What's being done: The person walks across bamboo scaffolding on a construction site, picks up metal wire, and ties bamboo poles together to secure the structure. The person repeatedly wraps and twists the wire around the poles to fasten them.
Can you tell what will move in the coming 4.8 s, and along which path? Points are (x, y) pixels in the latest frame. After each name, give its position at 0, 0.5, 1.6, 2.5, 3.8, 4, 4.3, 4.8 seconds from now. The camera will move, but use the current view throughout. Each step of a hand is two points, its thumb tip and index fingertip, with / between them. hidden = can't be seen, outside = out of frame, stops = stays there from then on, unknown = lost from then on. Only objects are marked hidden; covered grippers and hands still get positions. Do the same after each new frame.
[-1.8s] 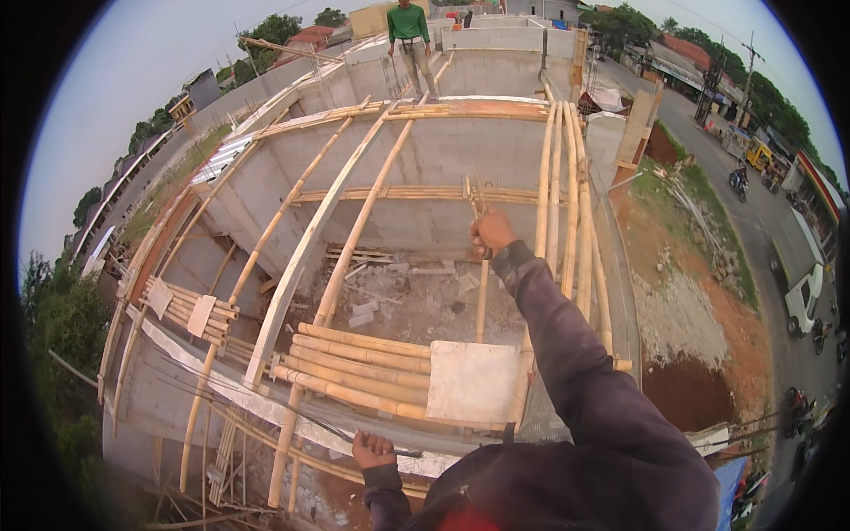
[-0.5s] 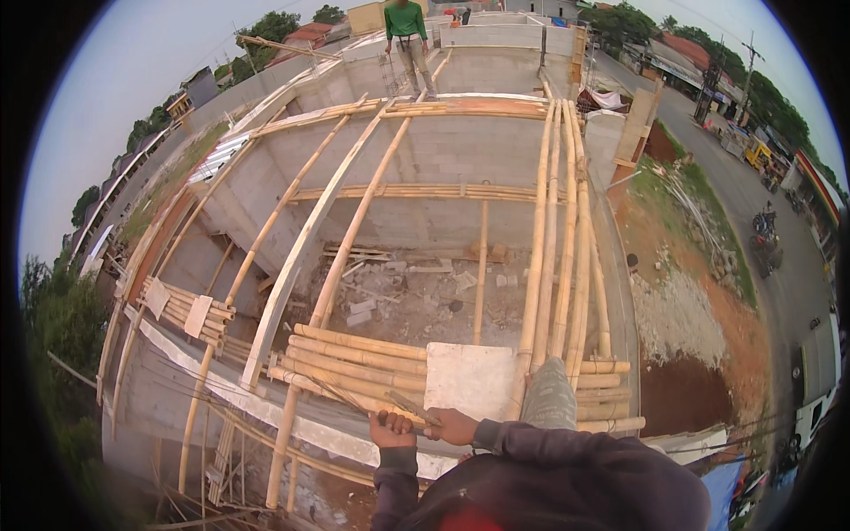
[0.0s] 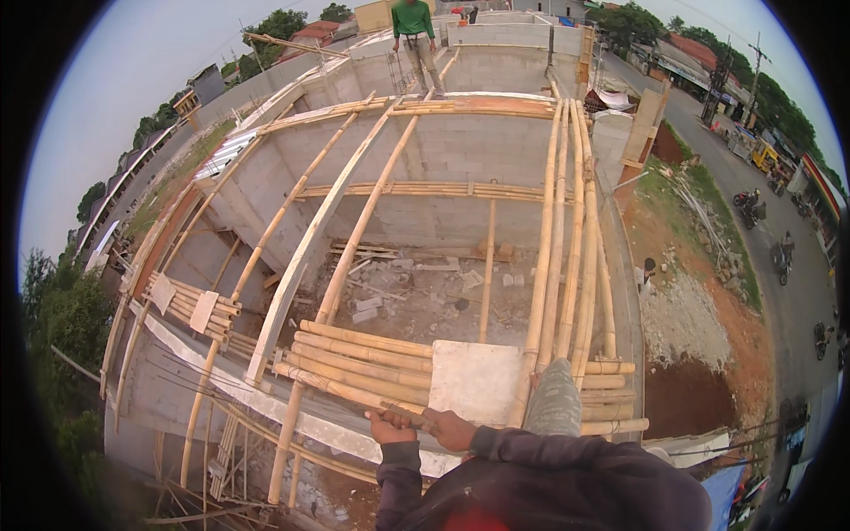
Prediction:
bundle of thin metal tie wire: (369, 410) (365, 393) (309, 438) (348, 426) (355, 392) (378, 407) (388, 421) (407, 426)
metal pincer pliers: (408, 414) (414, 402) (491, 166) (491, 265) (402, 407) (388, 415) (393, 427) (394, 434)
left hand: (364, 410)/(381, 415) (373, 396)/(391, 393) (331, 449)/(341, 451) (365, 444)/(375, 450) (368, 400)/(380, 396) (352, 404)/(364, 401) (344, 416)/(357, 419) (349, 417)/(359, 420)
right hand: (424, 428)/(423, 418) (429, 416)/(426, 405) (493, 183)/(495, 172) (500, 278)/(499, 270) (412, 416)/(416, 403) (414, 415)/(408, 402) (415, 423)/(404, 416) (414, 431)/(409, 425)

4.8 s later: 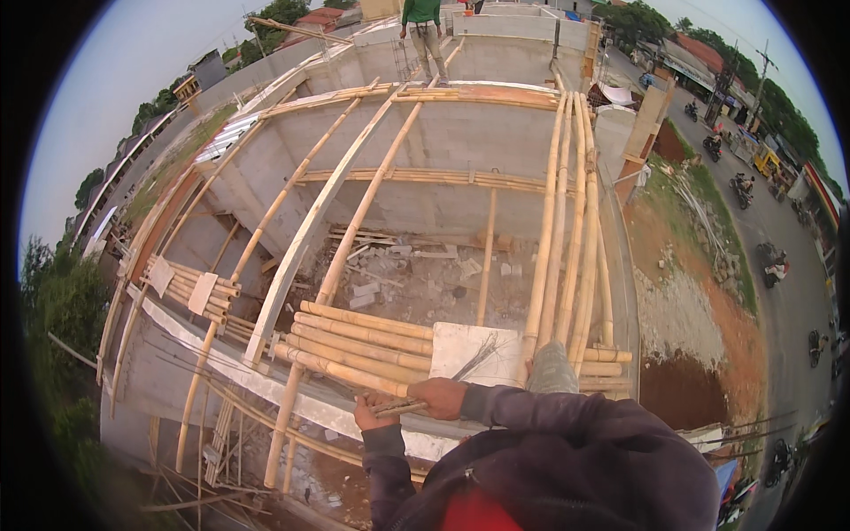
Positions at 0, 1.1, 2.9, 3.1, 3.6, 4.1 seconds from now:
bundle of thin metal tie wire: (412, 400) (435, 386) (505, 340) (476, 371) (447, 380) (467, 371)
metal pincer pliers: (400, 408) (373, 402) (524, 364) (495, 391) (512, 346) (489, 386)
left hand: (353, 391)/(364, 394) (338, 384)/(353, 391) (462, 408)/(466, 408) (465, 378)/(481, 377) (460, 385)/(461, 389) (487, 386)/(491, 381)
right hand: (420, 404)/(415, 398) (404, 407)/(395, 397) (537, 372)/(536, 365) (512, 392)/(511, 385) (499, 356)/(505, 346) (491, 398)/(492, 386)

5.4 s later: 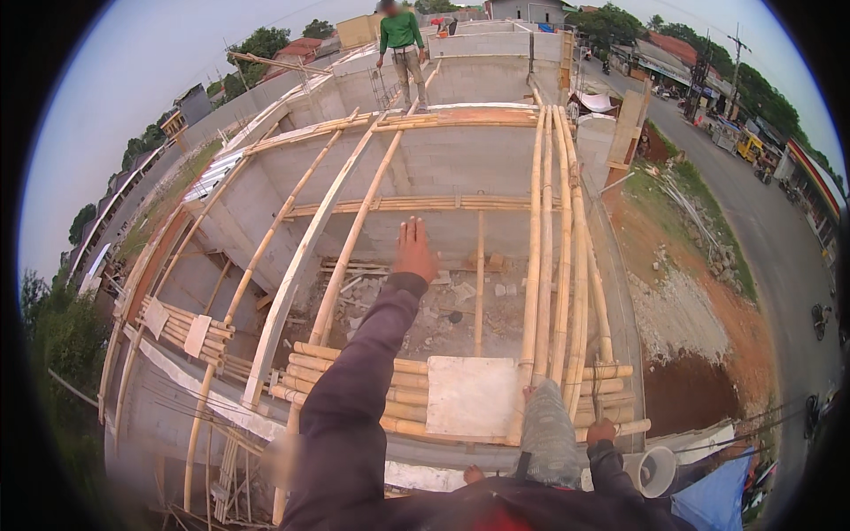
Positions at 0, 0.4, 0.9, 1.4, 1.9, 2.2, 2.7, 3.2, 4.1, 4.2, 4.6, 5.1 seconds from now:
bundle of thin metal tie wire: (595, 402) (596, 420) (593, 400) (589, 411) (590, 404) (589, 407) (590, 405) (595, 379) (603, 320) (578, 270) (516, 160) (554, 232)
metal pincer pliers: hidden hidden hidden hidden hidden hidden hidden hidden (600, 347) (588, 294) (518, 171) (560, 245)
left hand: (437, 255)/(420, 224) (455, 189)/(449, 162) (457, 179)/(448, 166) (473, 167)/(460, 157) (507, 176)/(498, 158) (519, 174)/(510, 159) (498, 173)/(486, 155) (466, 170)/(453, 156) (456, 440)/(450, 436) (448, 463)/(446, 455) (421, 474)/(422, 467) (409, 481)/(407, 475)
right hand: (596, 424)/(598, 424) (593, 444)/(594, 447) (590, 423)/(593, 425) (587, 427)/(590, 431) (589, 428)/(591, 431) (589, 429)/(591, 433) (591, 426)/(594, 430) (580, 437)/(586, 441) (598, 350)/(604, 347) (587, 305)/(593, 298) (533, 191)/(535, 188) (569, 257)/(573, 254)

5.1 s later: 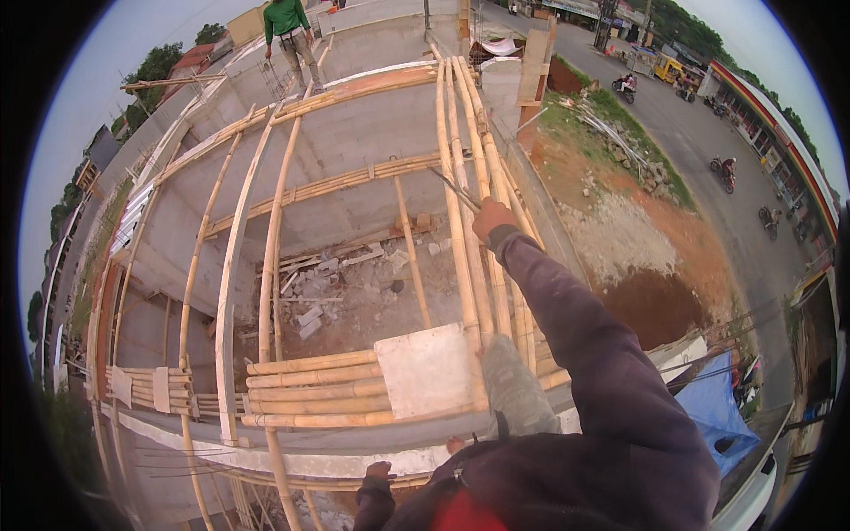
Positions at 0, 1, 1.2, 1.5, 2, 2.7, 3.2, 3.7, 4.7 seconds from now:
bundle of thin metal tie wire: (461, 192) (546, 277) (570, 323) (557, 335) (508, 304) (495, 155) (528, 302) (571, 338) (514, 360)
metal pincer pliers: (470, 204) (548, 298) (542, 303) (533, 309) (517, 321) (505, 177) (543, 319) (583, 355) (493, 359)
left hand: (395, 474)/(391, 469) (390, 488)/(386, 483) (390, 499)/(385, 497) (394, 487)/(391, 484) (397, 485)/(396, 484) (394, 494)/(391, 492) (409, 472)/(408, 470) (446, 392)/(442, 385) (464, 340)/(474, 350)
right hand: (483, 216)/(487, 210) (547, 314)/(553, 310) (571, 344)/(579, 341) (559, 359)/(565, 354) (522, 329)/(526, 322) (512, 184)/(515, 177) (546, 329)/(551, 324) (581, 365)/(585, 355) (499, 363)/(500, 356)

